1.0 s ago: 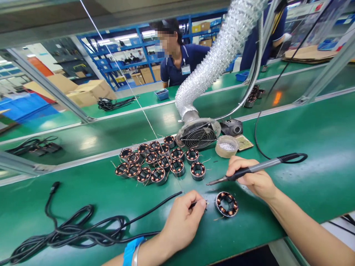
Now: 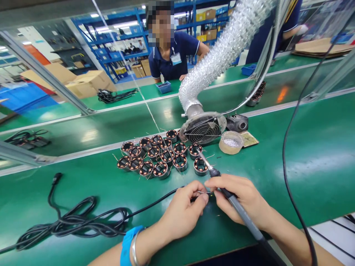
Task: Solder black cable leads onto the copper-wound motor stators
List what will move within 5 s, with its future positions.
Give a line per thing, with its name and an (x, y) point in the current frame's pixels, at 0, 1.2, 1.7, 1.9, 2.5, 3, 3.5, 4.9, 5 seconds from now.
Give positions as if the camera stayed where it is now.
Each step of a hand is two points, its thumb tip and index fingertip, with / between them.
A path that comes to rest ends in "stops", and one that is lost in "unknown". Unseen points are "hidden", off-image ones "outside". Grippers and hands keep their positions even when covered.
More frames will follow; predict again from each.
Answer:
black power cable: (58, 230) (54, 230) (71, 230) (67, 230) (52, 235) (58, 229) (59, 225) (70, 218) (72, 217)
thin solder wire: (149, 109) hidden hidden hidden (180, 142) (180, 139) (165, 111) stops
right hand: (218, 190)/(206, 188) (220, 189)/(210, 185) (219, 188)/(211, 184) (217, 189)/(210, 185) (216, 189)/(208, 184) (216, 189)/(208, 185) (216, 189)/(209, 182) (219, 189)/(209, 186) (219, 189)/(209, 186)

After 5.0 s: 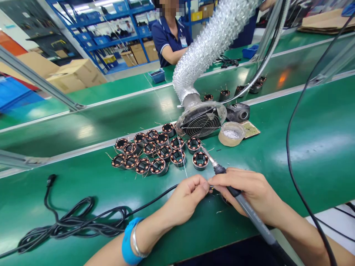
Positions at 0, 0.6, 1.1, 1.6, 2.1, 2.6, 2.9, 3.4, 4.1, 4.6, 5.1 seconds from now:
soldering iron: (238, 196) (244, 202) (241, 213) (292, 214) (282, 207) (277, 222) (285, 220) (285, 218) (242, 201) (250, 198) (253, 202)
black power cable: (55, 232) (57, 231) (57, 232) (60, 232) (61, 230) (63, 228) (65, 228) (63, 228) (65, 229) (63, 230) (64, 233)
left hand: (213, 183)/(207, 194) (214, 188)/(207, 197) (217, 187)/(206, 194) (211, 180)/(207, 185) (214, 180)/(210, 186) (215, 180)/(209, 187) (215, 180)/(210, 187) (213, 180)/(209, 186) (217, 186)/(210, 195) (217, 188)/(209, 193) (215, 187)/(208, 193)
right hand: (220, 186)/(210, 185) (221, 191)/(212, 191) (224, 196)/(209, 191) (251, 198)/(242, 185) (248, 194)/(242, 189) (247, 205)/(237, 196) (252, 204)/(244, 195) (251, 200)/(243, 190) (223, 187)/(213, 186) (225, 192)/(220, 179) (232, 189)/(225, 182)

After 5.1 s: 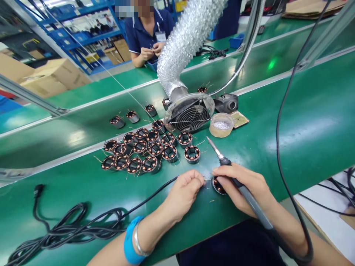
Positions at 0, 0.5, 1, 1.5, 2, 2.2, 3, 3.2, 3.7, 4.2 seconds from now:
soldering iron: (241, 188) (278, 198) (281, 203) (277, 219) (288, 217) (279, 207) (237, 202) (237, 205) (235, 210) (244, 198)
thin solder wire: (136, 101) (138, 102) (138, 103) (139, 102) (139, 102) (138, 102) (140, 99) (139, 100) (129, 107) (130, 108)
left hand: (206, 178)/(200, 185) (206, 179)/(201, 185) (205, 178)/(201, 185) (207, 179)/(201, 186) (207, 179)/(201, 186) (208, 178)/(201, 185) (205, 177)/(204, 190) (207, 177)/(204, 192) (212, 184)/(206, 196) (211, 181)/(204, 192)
right hand: (222, 178)/(215, 172) (247, 189)/(239, 182) (248, 193)/(240, 187) (248, 202)/(236, 197) (253, 203)/(242, 190) (249, 192)/(243, 174) (223, 189)/(211, 186) (221, 190)/(209, 188) (220, 189)/(209, 190) (220, 187)/(220, 184)

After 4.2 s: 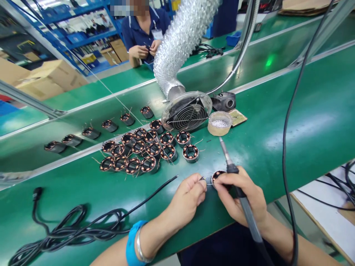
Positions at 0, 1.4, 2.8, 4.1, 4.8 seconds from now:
soldering iron: (242, 196) (289, 214) (291, 229) (255, 158) (239, 189)
thin solder wire: (126, 108) (128, 111) (132, 112) (131, 111) (135, 110)
right hand: (219, 186)/(218, 182) (256, 201)/(247, 196) (256, 213)/(244, 204) (236, 145)/(233, 134) (221, 182)/(217, 177)

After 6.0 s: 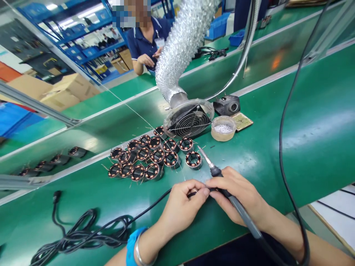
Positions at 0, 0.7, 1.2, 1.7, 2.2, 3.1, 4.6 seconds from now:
soldering iron: (232, 198) (234, 186) (236, 179) (234, 181) (235, 181) (234, 180) (226, 180)
copper-wound motor stator: (226, 196) (230, 208) (233, 217) stops
copper-wound motor stator: (194, 160) (194, 163) (210, 180) (219, 178) (219, 175) (219, 175) (216, 184)
black power cable: (65, 245) (60, 252) stops
black power cable: (83, 225) (83, 225) (83, 225) (83, 225) (83, 225) (84, 229) (111, 204)
thin solder wire: (139, 115) (159, 121) (157, 134) (154, 126) (149, 129) (125, 124) (102, 118)
left hand: (209, 189)/(209, 196) (200, 176)/(197, 160) (193, 170)/(202, 171) (202, 174)/(197, 187) (207, 178)/(203, 186) (211, 176)/(213, 190) (200, 171)/(201, 181)

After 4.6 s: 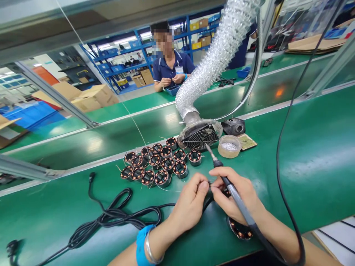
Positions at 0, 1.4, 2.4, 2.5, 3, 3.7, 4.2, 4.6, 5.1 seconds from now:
soldering iron: (232, 190) (226, 189) (229, 177) (230, 176) (228, 178) (257, 170) (254, 171) (250, 186) (254, 182)
copper-wound motor stator: (223, 192) hidden hidden hidden hidden (219, 170) stops
thin solder wire: (136, 126) (135, 129) (135, 130) (136, 130) (128, 134) (133, 139) (134, 141) stops
left hand: (208, 181)/(208, 190) (208, 183)/(209, 190) (208, 182)/(207, 186) (207, 183)/(206, 187) (208, 172)/(202, 178) (204, 170)/(203, 174) stops
right hand: (215, 188)/(209, 176) (212, 183)/(204, 181) (216, 176)/(207, 170) (215, 175)/(208, 170) (213, 170)/(207, 170) (238, 168)/(232, 164) (234, 170)/(227, 166) (231, 181)/(221, 174) (234, 179)/(225, 170)

